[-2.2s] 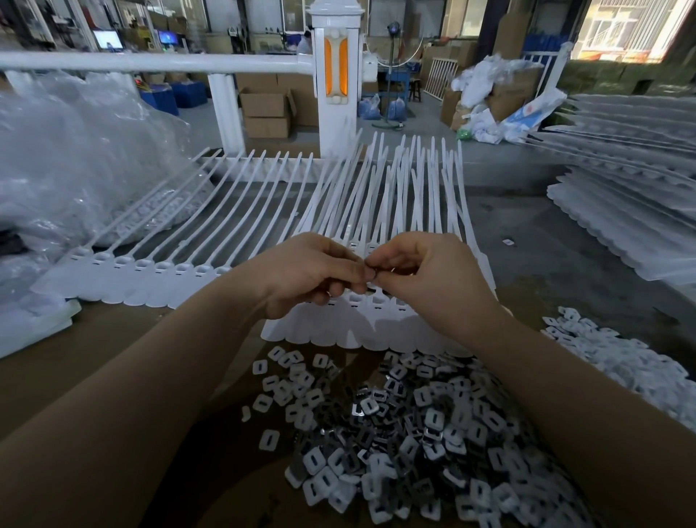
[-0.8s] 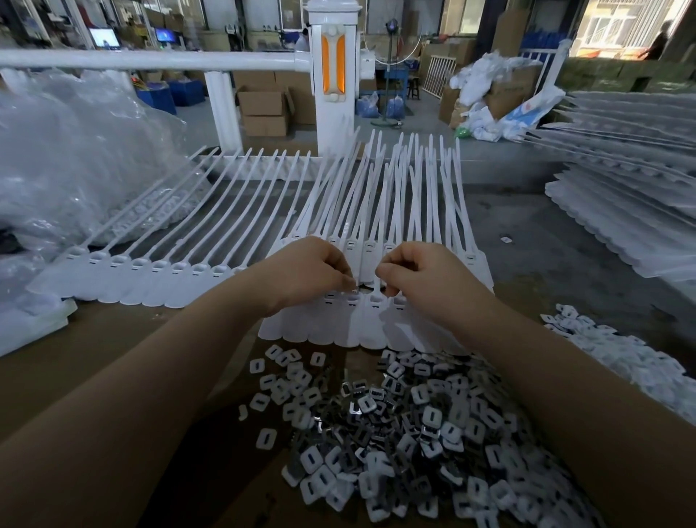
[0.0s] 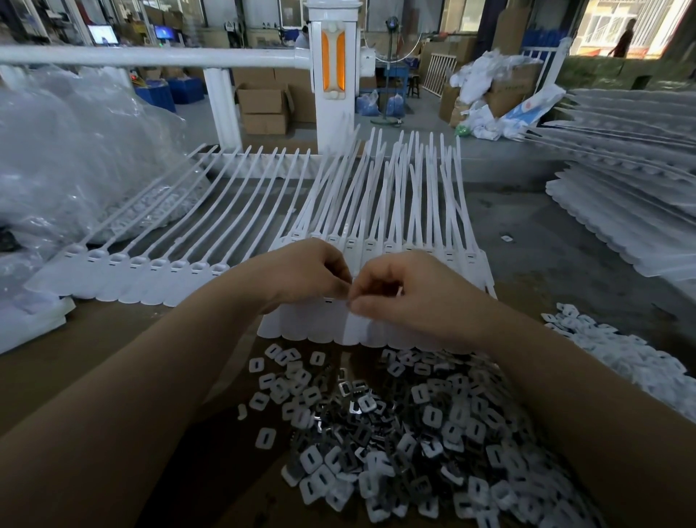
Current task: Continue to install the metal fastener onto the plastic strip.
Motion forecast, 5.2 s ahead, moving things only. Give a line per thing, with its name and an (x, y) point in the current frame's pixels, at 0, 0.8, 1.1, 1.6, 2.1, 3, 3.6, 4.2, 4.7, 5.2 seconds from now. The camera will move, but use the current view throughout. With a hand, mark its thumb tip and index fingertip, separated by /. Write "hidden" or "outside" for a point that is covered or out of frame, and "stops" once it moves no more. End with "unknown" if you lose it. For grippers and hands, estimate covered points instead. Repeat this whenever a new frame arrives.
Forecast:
small metal fastener: hidden (323, 375) (361, 272) (366, 256) (377, 259) (379, 286) (380, 296) hidden hidden (375, 298)
small metal fastener: hidden hidden hidden hidden hidden hidden hidden hidden (319, 351) (377, 263)
left hand: (358, 294)/(352, 290) (357, 291)/(352, 290) (363, 271)/(360, 278) (368, 254)/(369, 269) (371, 261)/(371, 266) (377, 274)/(355, 293) (384, 289)/(373, 293) (366, 257)/(362, 272) (370, 263)/(366, 274) (373, 255)/(372, 263)
right hand: (346, 305)/(346, 306) (321, 367)/(312, 367) (361, 263)/(356, 269) (371, 253)/(365, 253) (383, 247)/(379, 257) (399, 242)/(392, 247) (394, 248)/(387, 252) (327, 342)/(317, 341) (317, 344)/(314, 344) (377, 256)/(377, 265)

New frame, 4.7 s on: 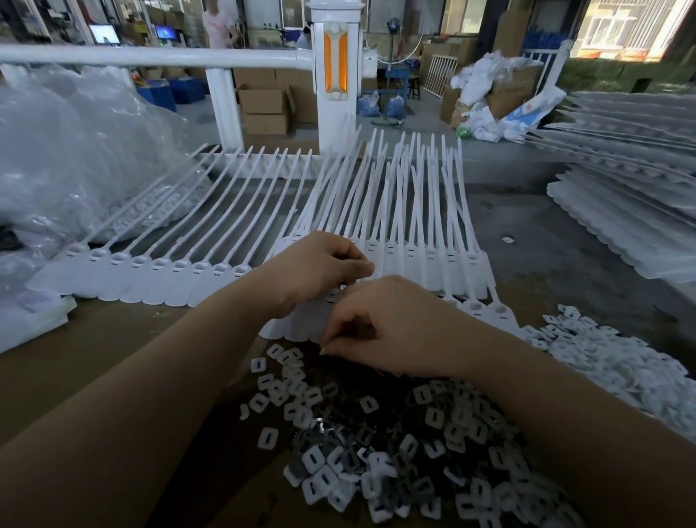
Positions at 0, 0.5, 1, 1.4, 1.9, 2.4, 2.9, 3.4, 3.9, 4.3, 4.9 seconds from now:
small metal fastener: (322, 352) (380, 263) (360, 285) (358, 293) (358, 293) (357, 298) (355, 297) hidden hidden hidden hidden
small metal fastener: hidden hidden hidden hidden hidden hidden hidden hidden (315, 398) (367, 279) (384, 269)
left hand: (373, 264)/(369, 275) (376, 256)/(376, 263) (360, 281)/(356, 282) (360, 289)/(352, 291) (359, 289)/(351, 290) (365, 296)/(342, 285) (356, 284)/(338, 285) (355, 290)/(341, 284) (363, 296)/(341, 287) (362, 292)/(348, 285) (386, 266)/(384, 273)
right hand: (321, 344)/(317, 345) (381, 257)/(381, 266) (387, 262)/(380, 263) (383, 266)/(377, 265) (382, 267)/(375, 269) (378, 268)/(374, 269) (379, 269)/(373, 272) (322, 362)/(302, 359) (314, 393)/(304, 381) (374, 276)/(361, 274) (384, 269)/(381, 256)

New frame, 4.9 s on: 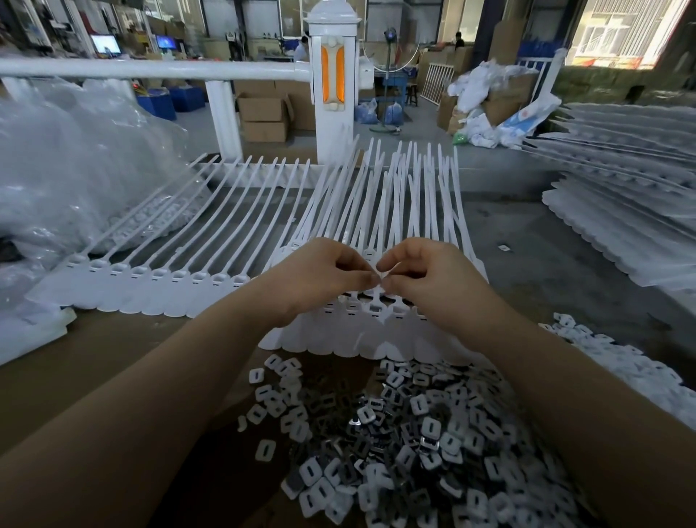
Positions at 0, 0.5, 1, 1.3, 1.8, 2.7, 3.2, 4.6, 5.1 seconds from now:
small metal fastener: (380, 279) (375, 299) (376, 307) (376, 309) hidden hidden hidden hidden hidden
small metal fastener: hidden hidden hidden hidden (330, 396) (359, 302) (385, 270) (388, 264) (393, 298)
left hand: (381, 276)/(380, 283) (378, 294)/(368, 303) (382, 308)/(370, 306) (383, 308)/(371, 297) (366, 304)/(367, 302) (369, 305)/(365, 300) (384, 266)/(388, 278) (388, 269)/(390, 269) (385, 297)/(384, 287)
right hand: (380, 278)/(377, 266) (390, 268)/(387, 266) (386, 267)/(384, 263) (385, 270)/(379, 268) (332, 386)/(317, 379) (358, 309)/(356, 305) (389, 267)/(379, 265) (389, 258)/(389, 265) (398, 292)/(398, 299)

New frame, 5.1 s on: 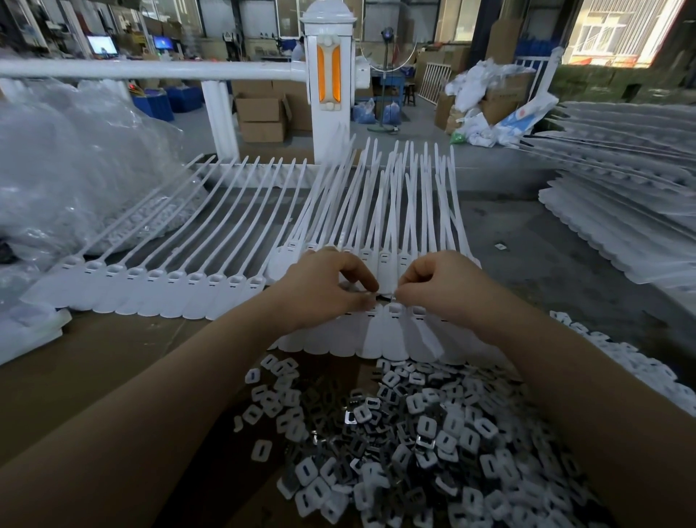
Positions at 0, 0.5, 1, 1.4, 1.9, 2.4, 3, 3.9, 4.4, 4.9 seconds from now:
small metal fastener: hidden hidden hidden hidden hidden hidden (330, 369) (380, 300) (379, 291) (383, 284)
small metal fastener: hidden hidden hidden hidden hidden hidden hidden (389, 308) (391, 325) (391, 325)
small metal fastener: hidden hidden hidden hidden hidden hidden hidden (394, 312) (404, 333) (404, 333)
left hand: (381, 297)/(380, 287) (382, 299)/(379, 288) (380, 300)/(379, 288) (365, 291)/(372, 292) (374, 294)/(374, 290) (373, 294)/(374, 292) (360, 296)/(371, 294) (377, 301)/(377, 302) (371, 291)/(377, 294) (378, 284)/(378, 288)
right hand: (394, 292)/(395, 299) (388, 309)/(393, 309) (398, 296)/(393, 300) (330, 379)/(312, 370) (324, 402)/(309, 394) (322, 398)/(302, 372) (326, 366)/(326, 362) (379, 296)/(376, 299) (381, 286)/(379, 296) (382, 283)/(380, 291)

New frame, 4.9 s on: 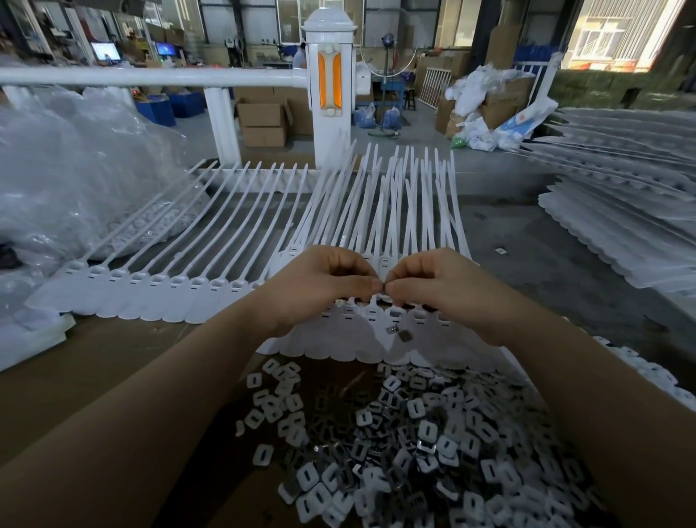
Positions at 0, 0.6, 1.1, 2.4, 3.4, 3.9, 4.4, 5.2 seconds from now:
small metal fastener: (384, 287) (404, 300) (418, 313) (420, 316) hidden hidden hidden (419, 317)
small metal fastener: hidden hidden hidden hidden hidden (424, 413) (413, 323) (397, 310)
left hand: (379, 287)/(378, 292) (402, 297)/(396, 304) (423, 307)/(405, 297) (420, 313)/(405, 303) (421, 417)/(431, 400) (438, 429)/(451, 397) (415, 322)/(413, 325) (403, 302)/(393, 310)
right hand: (382, 287)/(381, 295) (408, 251)/(399, 258) (419, 250)/(407, 251) (417, 252)/(404, 253) stops

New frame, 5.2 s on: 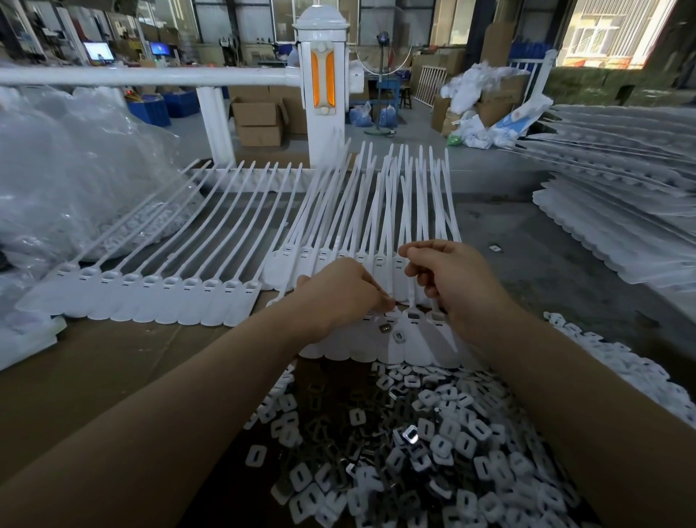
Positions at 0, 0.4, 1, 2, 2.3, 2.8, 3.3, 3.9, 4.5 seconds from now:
small metal fastener: hidden hidden hidden hidden (433, 385) (375, 275) (379, 265) (386, 268) (414, 310)
left hand: (398, 300)/(387, 309) (398, 306)/(384, 308) (399, 312)/(368, 300) (433, 364)/(439, 356) (441, 373)/(439, 372) (375, 278)/(374, 284) (373, 264)/(375, 270) (383, 270)/(381, 270) (412, 301)/(409, 309)
right hand: (412, 253)/(397, 253) (411, 253)/(397, 253) (408, 254)/(393, 255) (408, 254)/(394, 254) (409, 254)/(395, 255) (398, 255)/(391, 257) (382, 263)/(379, 269) (394, 253)/(387, 263) (409, 249)/(396, 253)

